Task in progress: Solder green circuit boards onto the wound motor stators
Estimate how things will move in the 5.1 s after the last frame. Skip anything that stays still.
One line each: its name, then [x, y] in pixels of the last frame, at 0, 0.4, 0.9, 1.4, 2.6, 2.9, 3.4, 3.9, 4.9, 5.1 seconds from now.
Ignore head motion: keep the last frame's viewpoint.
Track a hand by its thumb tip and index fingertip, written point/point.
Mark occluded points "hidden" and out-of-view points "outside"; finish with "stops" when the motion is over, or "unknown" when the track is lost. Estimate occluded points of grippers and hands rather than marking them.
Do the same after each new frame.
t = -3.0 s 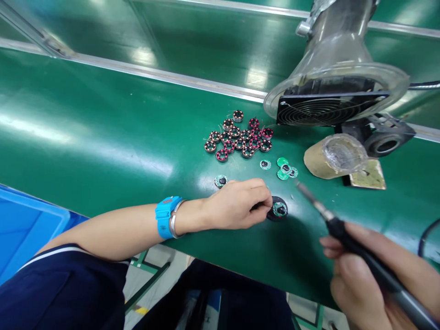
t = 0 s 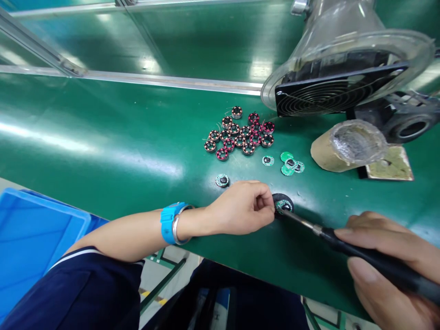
soldering iron: [368, 257] [371, 256] [384, 237] [329, 238] [369, 257] [361, 255] [359, 254] [370, 255] [348, 238] [339, 235]
stator with green circuit board: [283, 207] [283, 207] [282, 208] [282, 207] [285, 207] [286, 206] [286, 207] [285, 208] [298, 209] [293, 208]
black round fixture: [282, 205] [282, 206] [280, 208] [281, 206] [282, 205] [283, 205] [283, 205] [282, 206] [290, 211] [290, 211]
left hand: [268, 211]/[269, 215] [268, 212]/[269, 215] [284, 224]/[280, 201] [276, 212]/[274, 205] [269, 208]/[270, 211] [269, 209]/[271, 211] [269, 208]/[270, 211] [268, 208]/[271, 211] [281, 212]/[285, 208] [279, 210]/[283, 209]
right hand: [350, 246]/[339, 237] [355, 253]/[348, 241] [337, 213]/[348, 194] [290, 212]/[296, 199] [355, 252]/[345, 233] [342, 245]/[334, 238] [341, 242]/[332, 238] [352, 254]/[346, 241] [299, 218]/[306, 201] [293, 217]/[303, 201]

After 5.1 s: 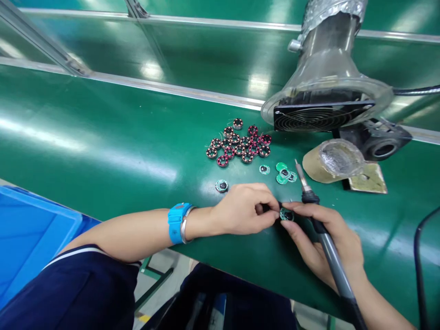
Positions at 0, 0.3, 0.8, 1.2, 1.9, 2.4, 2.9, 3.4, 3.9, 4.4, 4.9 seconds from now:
soldering iron: [325, 238] [316, 237] [317, 240] [312, 239] [313, 241] [316, 239] [321, 246] [305, 235] [304, 234] [333, 238] [327, 239]
stator with green circuit board: [286, 214] [279, 215] [281, 217] [204, 193] hidden hidden [207, 179] stops
red wound stator: hidden hidden hidden hidden [229, 172] [239, 173] [278, 214] stops
round green circuit board: [264, 170] [264, 170] [264, 170] [264, 170] [264, 170] [264, 170] [264, 170] [264, 170] [264, 170] [267, 171] [264, 181]
left hand: [274, 215]/[277, 214] [267, 215]/[276, 211] [279, 227]/[272, 221] [202, 202]/[201, 200] [227, 174]/[230, 168] [241, 183]/[248, 175] [278, 222]/[276, 209] [273, 212]/[273, 215] [276, 228]/[276, 229] [265, 176]/[268, 167] [265, 187]/[269, 182]
right hand: [287, 222]/[295, 208] [279, 221]/[285, 205] [295, 224]/[289, 208] [290, 227]/[287, 213] [292, 229]/[289, 215] [299, 224]/[296, 211] [305, 226]/[300, 210] [282, 219]/[285, 204] [285, 220]/[285, 208] [312, 223]/[310, 205] [301, 215]/[302, 199]

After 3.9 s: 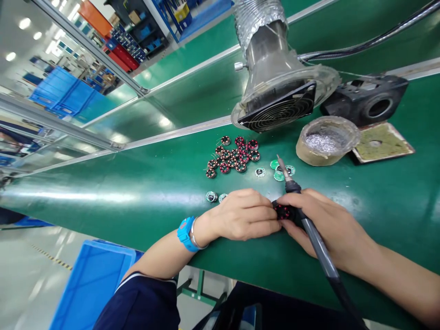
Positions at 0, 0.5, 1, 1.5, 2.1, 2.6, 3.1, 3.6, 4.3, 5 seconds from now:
soldering iron: [309, 227] [335, 226] [328, 228] [323, 234] [313, 227] [311, 225] [314, 239] [323, 243] [338, 251] [344, 251]
round green circuit board: [260, 172] [262, 173] [260, 184] [282, 204] [278, 213] [277, 214] [278, 209] [280, 211] stops
left hand: [273, 228]/[278, 229] [260, 179]/[262, 169] [261, 190]/[264, 184] [291, 213]/[274, 208] [265, 209]/[270, 211] [268, 212]/[273, 216] stops
right hand: [288, 218]/[280, 205] [313, 214]/[298, 197] [297, 208]/[291, 193] [286, 216]/[283, 210] [286, 220]/[275, 207] [288, 217]/[273, 205] [296, 224]/[274, 217] unknown

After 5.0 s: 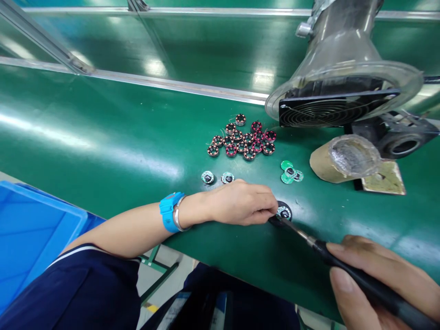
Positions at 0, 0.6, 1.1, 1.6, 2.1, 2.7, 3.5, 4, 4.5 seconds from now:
soldering iron: [357, 274] [357, 275] [339, 257] [325, 243] [326, 248] [342, 253] [362, 272] [363, 270] [383, 252]
left hand: [269, 212]/[271, 214] [272, 214]/[272, 214] [271, 213]/[271, 214] [270, 214]/[271, 215] [277, 220]/[275, 220] [266, 216]/[270, 218] [266, 216]/[269, 218] [267, 216]/[270, 219] [270, 225]/[276, 209]

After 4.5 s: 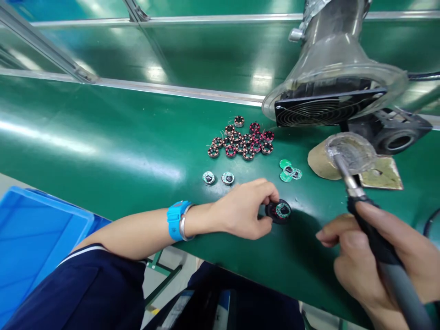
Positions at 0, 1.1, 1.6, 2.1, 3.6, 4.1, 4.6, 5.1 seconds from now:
soldering iron: [377, 243] [325, 235] [324, 239] [362, 257] hidden [316, 234] [334, 235] [327, 230]
red wound stator: [282, 212] [283, 209] [282, 211] [282, 212] [282, 212] [283, 211] [295, 214] [287, 210]
round green circuit board: [283, 211] [283, 209] [282, 210] [282, 211] [282, 211] [283, 210] [296, 213] [287, 209]
left hand: [270, 222]/[276, 207] [277, 213]/[276, 214] [268, 211]/[270, 213] [268, 212]/[270, 214] [266, 211]/[269, 214] [269, 213]/[273, 214] [280, 210]/[286, 212] [273, 210]/[281, 212]
right hand: [342, 231]/[351, 207] [290, 214]/[295, 204] [295, 218]/[287, 207] [351, 255]/[340, 234] unknown

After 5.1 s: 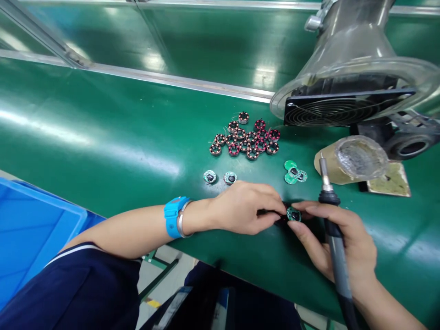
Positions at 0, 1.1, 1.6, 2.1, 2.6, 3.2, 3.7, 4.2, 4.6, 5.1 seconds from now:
soldering iron: [335, 238] [329, 249] [324, 249] [323, 249] [324, 250] [325, 252] [332, 253] [331, 249] [315, 242] [316, 240]
stator with green circuit board: [230, 178] [230, 178] [230, 178] [205, 175] hidden hidden [203, 172] stops
red wound stator: [294, 215] [272, 222] [219, 189] hidden hidden hidden [191, 175] stops
round green circuit board: [294, 214] [272, 221] [219, 187] hidden hidden hidden [190, 173] stops
copper wound stator: hidden hidden hidden hidden [227, 177] [234, 186] [283, 215] [290, 217] stops
left hand: [277, 214]/[285, 216] [269, 227]/[264, 223] [221, 200]/[221, 188] [204, 182]/[214, 172] [231, 185]/[215, 171] [236, 206]/[246, 178] [290, 228]/[282, 211] [276, 209]/[280, 216] [274, 217]/[271, 208] [277, 230]/[272, 223]
right hand: [293, 223]/[306, 211] [302, 230]/[297, 214] [299, 230]/[295, 215] [299, 231]/[295, 218] [301, 232]/[294, 219] [303, 233]/[298, 220] [318, 230]/[309, 212] [307, 229]/[307, 214] [291, 223]/[290, 208] [294, 221]/[294, 208]

